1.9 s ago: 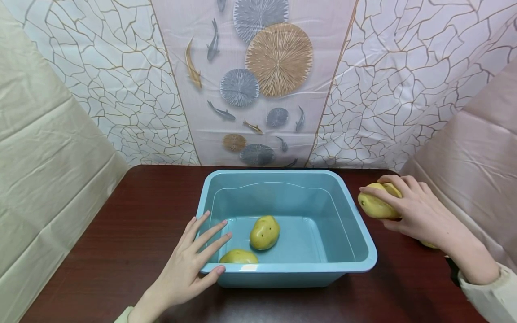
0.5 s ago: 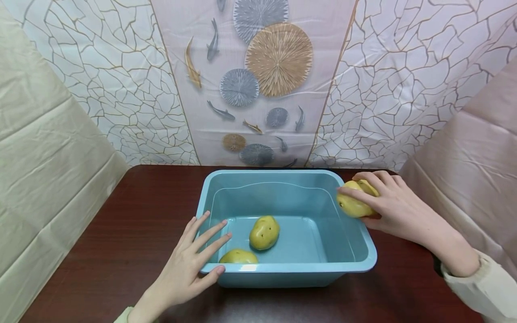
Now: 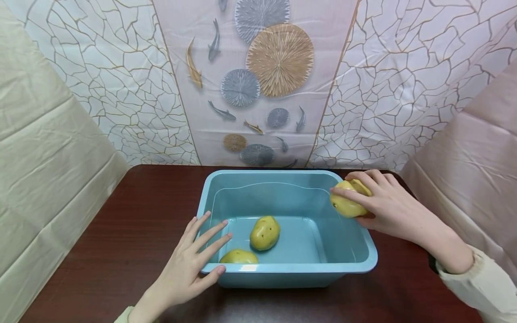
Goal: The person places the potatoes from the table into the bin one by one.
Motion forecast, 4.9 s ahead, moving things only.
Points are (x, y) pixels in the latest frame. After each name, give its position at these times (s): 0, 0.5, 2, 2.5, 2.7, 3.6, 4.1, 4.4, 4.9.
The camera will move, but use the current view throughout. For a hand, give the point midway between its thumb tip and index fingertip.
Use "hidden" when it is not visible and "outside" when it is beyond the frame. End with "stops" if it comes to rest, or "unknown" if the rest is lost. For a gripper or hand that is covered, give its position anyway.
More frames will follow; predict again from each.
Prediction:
yellow potato: (351, 198) (344, 197) (331, 203) (323, 204) (300, 225) stops
right hand: (349, 203) (342, 202) (328, 210) (323, 209) (324, 206) (323, 207) (327, 208) (331, 208) (332, 206)

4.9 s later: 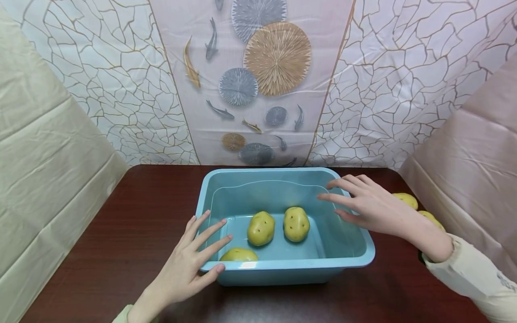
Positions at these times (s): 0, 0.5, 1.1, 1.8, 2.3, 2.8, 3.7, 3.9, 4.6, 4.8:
right hand: (330, 204) (339, 205) (347, 206) (357, 203) (363, 201) (368, 200) (376, 199) (378, 200) (389, 199) (393, 199)

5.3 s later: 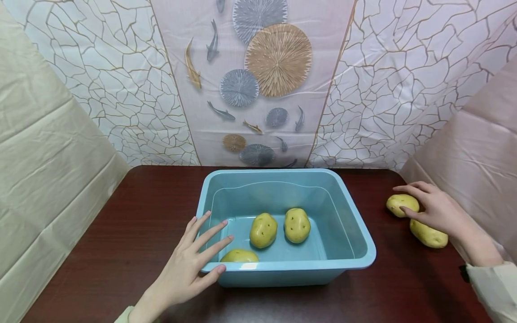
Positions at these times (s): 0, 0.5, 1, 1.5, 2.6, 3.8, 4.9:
right hand: (400, 200) (404, 198) (407, 198) (406, 197) (397, 200) (390, 204) (393, 203)

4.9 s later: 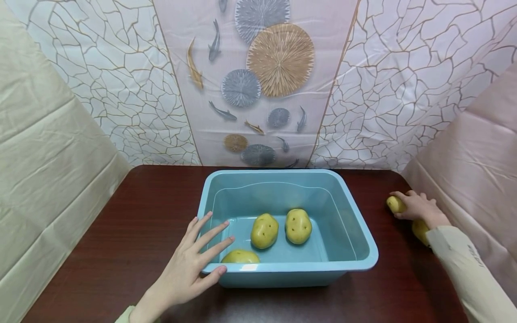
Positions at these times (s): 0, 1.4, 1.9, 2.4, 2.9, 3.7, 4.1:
yellow potato: (399, 205) (397, 205) (396, 204) (394, 204) (389, 204) stops

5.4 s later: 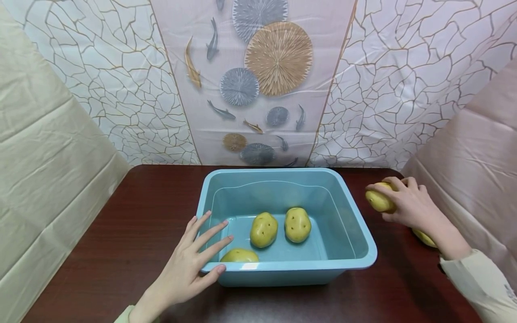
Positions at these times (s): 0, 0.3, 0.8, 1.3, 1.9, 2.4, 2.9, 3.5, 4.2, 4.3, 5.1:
yellow potato: (382, 197) (382, 197) (380, 197) (378, 197) (374, 198) (368, 200) (356, 201) (341, 204) (329, 216) (328, 218) (328, 226)
right hand: (379, 201) (378, 200) (376, 202) (375, 204) (373, 206) (366, 207) (355, 208) (339, 214) (328, 224) (328, 226) (329, 230)

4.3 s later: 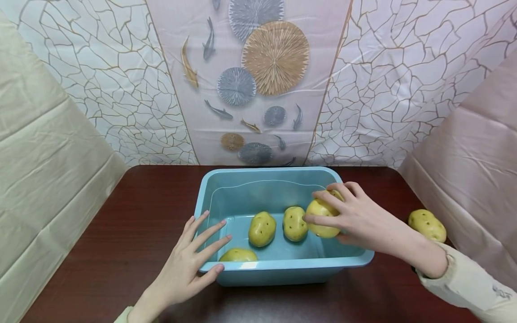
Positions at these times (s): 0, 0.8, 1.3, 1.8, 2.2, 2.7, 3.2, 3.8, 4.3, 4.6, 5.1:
yellow potato: (325, 216) (325, 224) (329, 226) (294, 254) stops
right hand: (325, 224) (327, 229) (330, 233) (329, 225) (331, 223) (334, 219) (336, 219) (335, 217) (341, 217) (345, 216) (349, 215)

